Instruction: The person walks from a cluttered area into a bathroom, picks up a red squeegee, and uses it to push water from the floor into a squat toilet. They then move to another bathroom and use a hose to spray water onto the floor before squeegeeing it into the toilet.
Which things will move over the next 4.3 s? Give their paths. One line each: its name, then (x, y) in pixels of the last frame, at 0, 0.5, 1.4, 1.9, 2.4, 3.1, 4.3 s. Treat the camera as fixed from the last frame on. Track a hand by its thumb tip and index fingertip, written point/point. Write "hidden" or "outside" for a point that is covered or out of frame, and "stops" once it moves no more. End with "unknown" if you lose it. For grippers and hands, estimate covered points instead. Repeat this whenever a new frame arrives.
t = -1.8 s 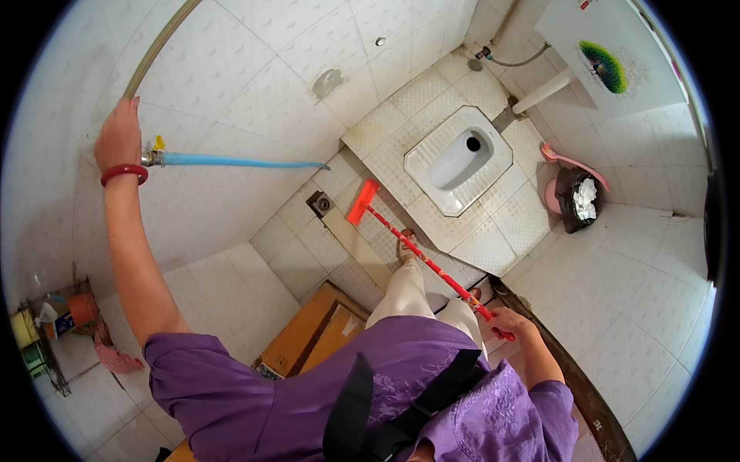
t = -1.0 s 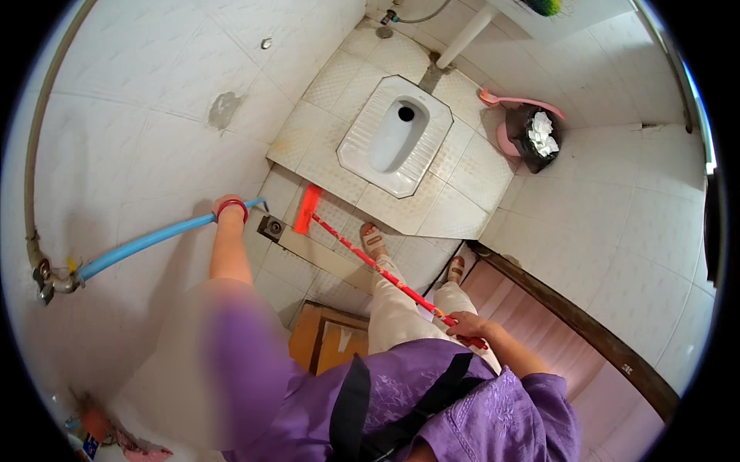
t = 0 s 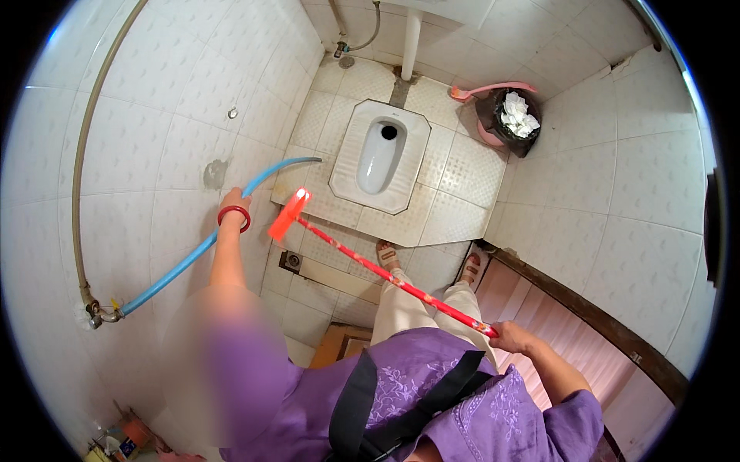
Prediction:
red long-handled squeegee broom: (383, 274) (383, 226) (389, 228) (413, 240) (456, 269) (453, 299) (460, 308)
blue water hose: (210, 240) (221, 248) (239, 230) (261, 214) (304, 256) (289, 310) (309, 284)
left hand: (247, 198)/(240, 196) (254, 224)/(247, 221) (285, 196)/(267, 185) (317, 154)/(309, 149) (368, 204)/(361, 202) (366, 263)/(363, 263) (377, 203)/(368, 202)
right hand: (491, 342)/(493, 337) (480, 313)/(483, 310) (498, 354)/(502, 351) (509, 375)/(513, 372) (536, 380)/(537, 378) (544, 373)/(545, 368) (544, 379)/(544, 378)

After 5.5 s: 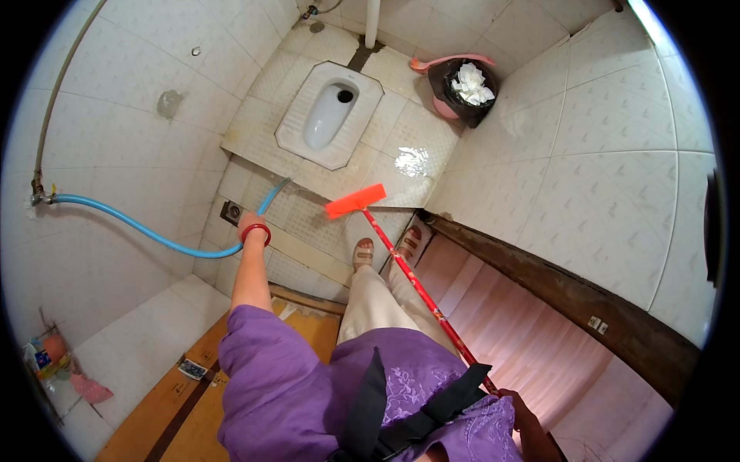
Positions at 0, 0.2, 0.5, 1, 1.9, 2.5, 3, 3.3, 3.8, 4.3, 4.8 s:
red long-handled squeegee broom: (413, 281) (427, 281) (436, 282) (427, 270) (415, 236) (402, 196) (411, 231) (385, 240) (347, 179) (340, 179) (334, 146)
blue water hose: (171, 244) (184, 238) (199, 226) (185, 238) (144, 188) stops
left hand: (262, 216)/(257, 220) (275, 221)/(270, 223) (291, 212)/(288, 212) (262, 214)/(255, 211) (442, 260)/(440, 264) (418, 211)/(421, 215) (432, 249)/(428, 247) (408, 250)/(412, 253) (364, 194)/(367, 195) (365, 198)/(364, 200) (353, 162)/(354, 162)
right hand: (493, 401)/(494, 403) (493, 406)/(495, 408) (490, 405)/(493, 407) (481, 395)/(483, 394) (477, 358)/(473, 360) (457, 313)/(454, 325) (473, 348)/(478, 351) (473, 331)/(475, 334) (413, 271)/(417, 288) (414, 275)/(422, 294) (390, 239)/(395, 257)

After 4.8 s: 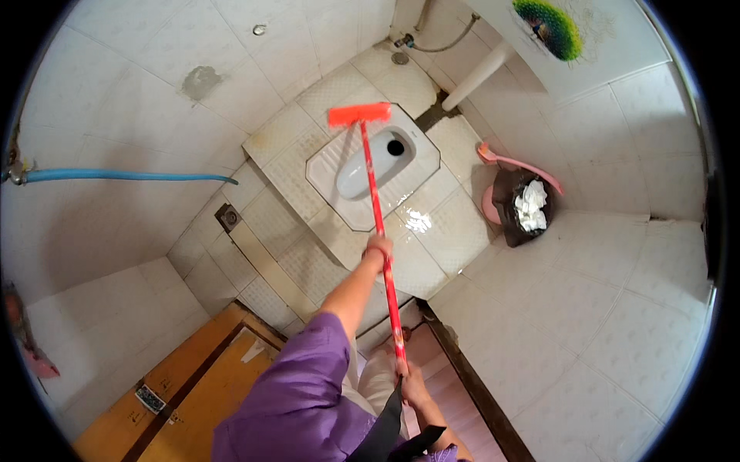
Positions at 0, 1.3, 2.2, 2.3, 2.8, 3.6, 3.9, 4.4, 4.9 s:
red long-handled squeegee broom: (379, 225) (411, 290) (418, 315) (410, 343) (421, 235) (421, 239) (408, 292) (421, 294) (401, 297)
left hand: (388, 244)/(389, 244) (407, 319)/(405, 317) (427, 346)/(422, 347) (419, 395)/(416, 393) (426, 249)/(419, 245) (410, 277)/(406, 272) (413, 357)/(405, 350) (426, 335)/(424, 339) (410, 353)/(407, 356)
right hand: (401, 360)/(398, 376) (384, 424)/(374, 430) (430, 439)/(425, 447) (423, 447)/(417, 456) (423, 371)/(414, 386) (385, 363)/(370, 370) (400, 410)/(392, 418) (418, 412)/(408, 420) (404, 427)/(397, 439)

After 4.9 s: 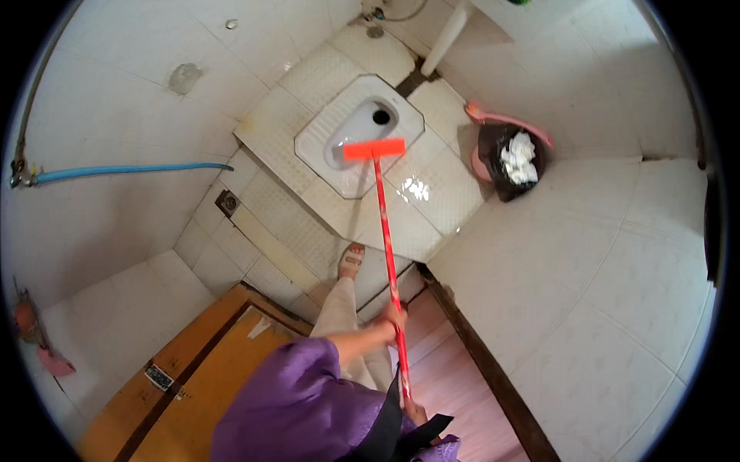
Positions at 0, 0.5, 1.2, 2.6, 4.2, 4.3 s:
red long-handled squeegee broom: (388, 256) (339, 185) (347, 229) (330, 300) (292, 244) (293, 244)
blue water hose: (134, 169) (134, 169) (134, 169) (134, 169) (150, 143) (151, 144)
left hand: (405, 313)/(402, 317) (349, 211)/(349, 211) (372, 296)/(362, 287) (365, 317)/(360, 312) (326, 263)/(319, 263) (327, 265)/(320, 264)
right hand: (405, 392)/(400, 404) (362, 302)/(362, 316) (393, 380)/(391, 391) (422, 390)/(427, 397) (370, 383)/(379, 379) (370, 384)/(378, 379)

